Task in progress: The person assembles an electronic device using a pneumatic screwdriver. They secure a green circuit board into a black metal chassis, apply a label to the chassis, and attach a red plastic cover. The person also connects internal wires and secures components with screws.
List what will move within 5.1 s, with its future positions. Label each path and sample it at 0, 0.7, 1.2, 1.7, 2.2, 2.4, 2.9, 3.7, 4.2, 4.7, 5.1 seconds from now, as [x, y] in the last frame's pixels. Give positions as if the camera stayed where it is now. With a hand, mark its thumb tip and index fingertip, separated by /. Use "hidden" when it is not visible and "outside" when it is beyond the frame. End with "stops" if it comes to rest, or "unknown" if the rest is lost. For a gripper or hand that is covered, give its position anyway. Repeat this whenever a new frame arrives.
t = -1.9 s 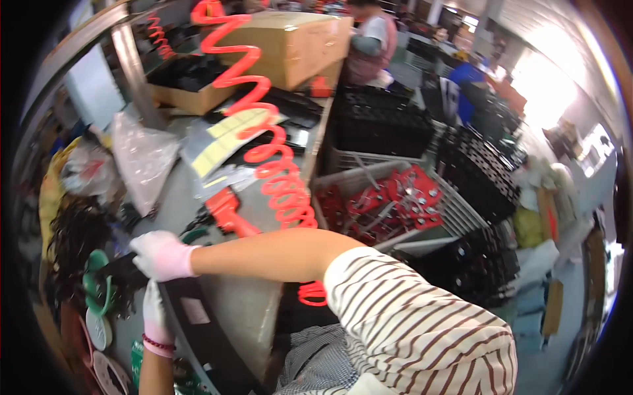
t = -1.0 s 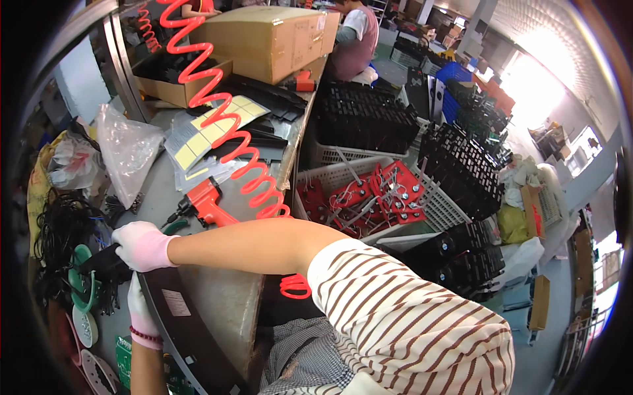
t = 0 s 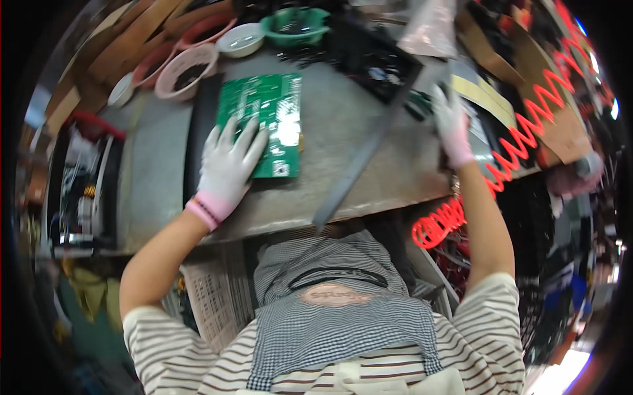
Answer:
black metal chassis: [381, 114] [381, 114] [381, 114] [381, 114] [381, 114] [381, 114] [381, 114] [381, 114] [381, 114] [381, 114] [368, 161]
green circuit board: [260, 125] [301, 127] stops
orange pneumatic screwdriver: [452, 117] [448, 115] [451, 108] [458, 116] [453, 116] [449, 117] [488, 124] [409, 167] [429, 182] [462, 167] [488, 162]
small black screw: hidden hidden hidden hidden hidden hidden hidden [279, 159] [299, 160] [353, 128] [422, 109]
left hand: [244, 174]/[265, 130] [278, 165]/[296, 133] [176, 81]/[178, 72] [188, 75]/[186, 64] [169, 78]/[175, 74] [180, 145]/[186, 134] [253, 152]/[261, 142] [275, 160]/[276, 155] [297, 165]/[294, 156] [369, 169]/[349, 167] [310, 255]/[291, 245]
right hand: [433, 88]/[440, 82] [443, 131]/[456, 115] [430, 125]/[444, 111] [437, 134]/[451, 121] [435, 139]/[456, 130] [438, 139]/[456, 132] [478, 142]/[468, 136] [391, 204]/[383, 201] [400, 223]/[389, 201] [436, 204]/[421, 175] [477, 187]/[453, 161]

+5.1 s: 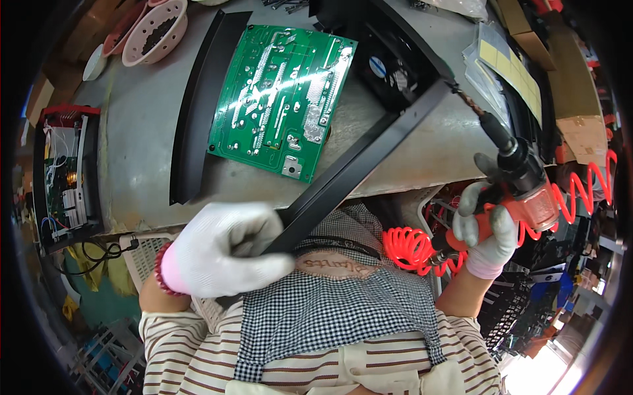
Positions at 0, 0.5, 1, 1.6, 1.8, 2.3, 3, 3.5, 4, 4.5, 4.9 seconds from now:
black metal chassis: [371, 143] [384, 173] stops
green circuit board: [282, 99] [283, 98] [262, 116] [301, 120] [307, 120] [307, 120] [298, 119] [304, 114] [320, 84] [309, 90] [316, 94]
orange pneumatic screwdriver: [524, 188] [525, 136] [543, 131] [562, 115] [564, 115] [559, 105] [526, 61] [515, 49] [534, 25] [451, 132] [431, 155]
small black screw: [453, 86] [425, 25] [426, 58] [429, 102] [430, 112] [425, 117] [415, 105] [413, 96] hidden hidden hidden
left hand: [285, 268]/[264, 254] [233, 124]/[258, 125] [153, 129]/[174, 112] [199, 132]/[217, 121] [207, 127]/[225, 120] [207, 130]/[226, 120] [221, 124]/[239, 113] [230, 117]/[248, 109] [241, 106]/[269, 96] [233, 125]/[270, 113] [204, 158]/[222, 145]
right hand: [502, 212]/[478, 160] [504, 157]/[473, 118] [520, 152]/[497, 119] [546, 167]/[544, 156] [551, 169]/[548, 157] [552, 157]/[550, 146] [535, 119]/[533, 103] [519, 106]/[520, 91] [546, 95]/[562, 123] [427, 181]/[407, 170] [409, 212]/[392, 212]

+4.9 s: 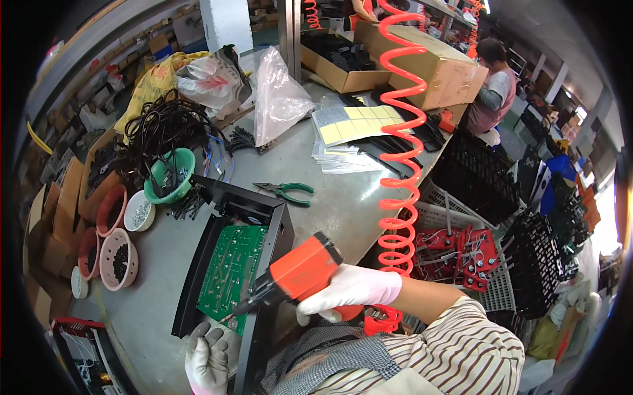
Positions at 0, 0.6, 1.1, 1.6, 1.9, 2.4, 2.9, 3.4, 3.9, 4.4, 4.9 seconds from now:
black metal chassis: [269, 247] [269, 247] [269, 247] [269, 247] [286, 333] [286, 341] [284, 338] [285, 334] [283, 330] [273, 328] [206, 295]
green circuit board: [230, 272] [230, 272] [230, 272] [230, 272] [242, 283] [241, 283] [239, 280] [233, 277] [229, 274] [225, 275] [202, 277]
orange pneumatic screwdriver: [300, 272] [283, 293] [289, 293] [271, 257] [267, 240] [269, 233] [352, 198] [305, 218] [275, 250] [267, 256] [364, 225]
small black screw: hidden [205, 337] [212, 336] hidden hidden hidden [301, 291] [288, 302] [268, 311] [256, 318] hidden
left hand: [198, 339]/[204, 328] [191, 329]/[205, 331] [201, 335]/[206, 334] [199, 334]/[230, 325] [214, 306]/[223, 286] [214, 309]/[218, 290] [210, 308]/[212, 288] [212, 304]/[213, 288] [212, 301]/[213, 286] [212, 300]/[215, 283] [212, 311]/[189, 282]
right hand: [303, 311]/[307, 314] [288, 333]/[283, 324] [289, 334]/[284, 324] [275, 298]/[271, 271] [266, 272]/[270, 243] [287, 268]/[281, 250] [367, 258]/[362, 234] [331, 265]/[325, 243] [298, 283]/[290, 261] [293, 281]/[280, 261] [362, 285]/[356, 268]

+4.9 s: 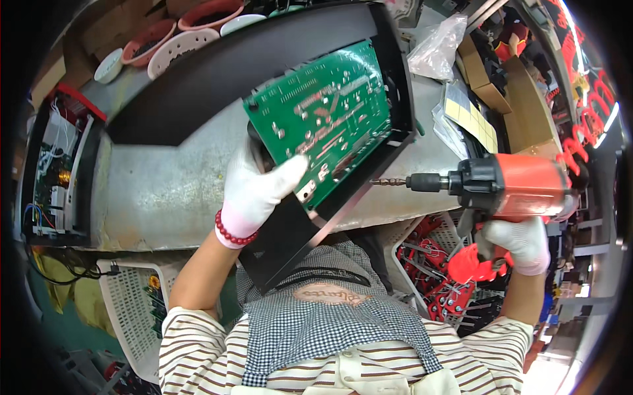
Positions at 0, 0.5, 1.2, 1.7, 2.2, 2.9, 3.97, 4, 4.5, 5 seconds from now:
black metal chassis: [316, 138] [323, 125] [317, 138] [317, 138] [317, 138] [317, 138] [337, 123] [335, 124] [344, 128] [331, 134]
green circuit board: [321, 118] [330, 147] [323, 148] stops
orange pneumatic screwdriver: [514, 188] [408, 218] [398, 218] [403, 208] [455, 196] [501, 183] [480, 107] [479, 109] [519, 122] [522, 79]
small black screw: hidden hidden hidden hidden hidden [396, 96] hidden hidden [447, 56] [443, 75]
left hand: [307, 159]/[292, 114] [297, 198]/[284, 174] [199, 66]/[198, 60] [185, 57]/[182, 56] [202, 2]/[210, 6] [448, 97]/[434, 78] [404, 94]/[416, 55] [403, 96]/[412, 58] [414, 97]/[413, 64] [403, 94]/[398, 61]
right hand: [479, 229]/[475, 214] [399, 250]/[382, 241] [396, 247]/[375, 229] [394, 241]/[383, 223] [449, 218]/[430, 198] [488, 208]/[451, 172] [477, 107]/[459, 96] [476, 110]/[457, 96] [512, 130]/[488, 124] [514, 97]/[508, 108]

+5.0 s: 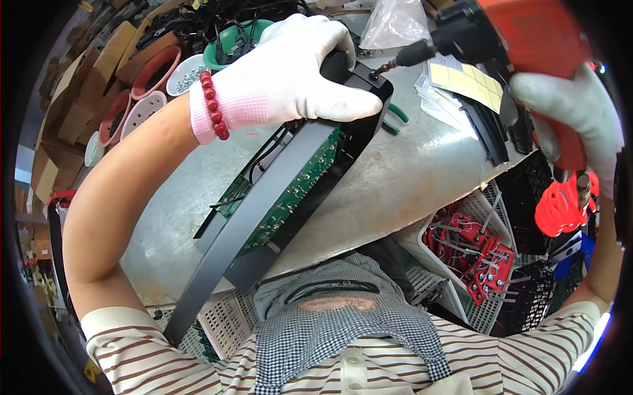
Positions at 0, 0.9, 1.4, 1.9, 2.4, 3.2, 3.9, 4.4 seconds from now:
black metal chassis: [282, 178] [291, 188] [311, 164] [284, 141] [370, 100] stops
orange pneumatic screwdriver: [519, 35] [508, 99] [464, 119] stops
red cover panel with wires: hidden hidden hidden hidden [454, 207] [454, 207] [448, 204] [472, 220]
left hand: [353, 105]/[342, 59] [332, 125]/[357, 35] [314, 220]/[291, 112] [262, 45]/[254, 20] [339, 324]/[308, 308] [432, 220]/[462, 183] [453, 203]/[481, 179] [461, 205]/[482, 176]
right hand: [513, 73]/[508, 88] [494, 116]/[486, 121] [461, 145]/[471, 131] [382, 213]/[382, 182] [463, 266]/[458, 262] [451, 212]/[447, 215] [466, 190]/[464, 193] [495, 213]/[488, 214]

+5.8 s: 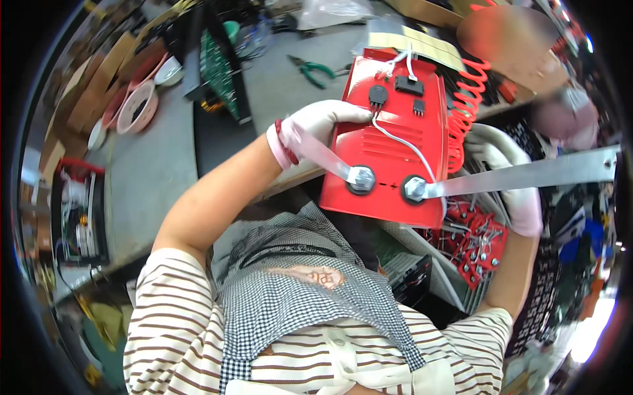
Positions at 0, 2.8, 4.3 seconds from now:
black metal chassis: [216, 104] [199, 133] [194, 89]
red cover panel with wires: [391, 138] [197, 213] [214, 146]
left hand: [371, 113]/[387, 119] [175, 215]/[180, 190] [141, 143]/[149, 123]
right hand: [486, 150]/[478, 132] [186, 80]/[170, 60] [379, 65]/[389, 49]

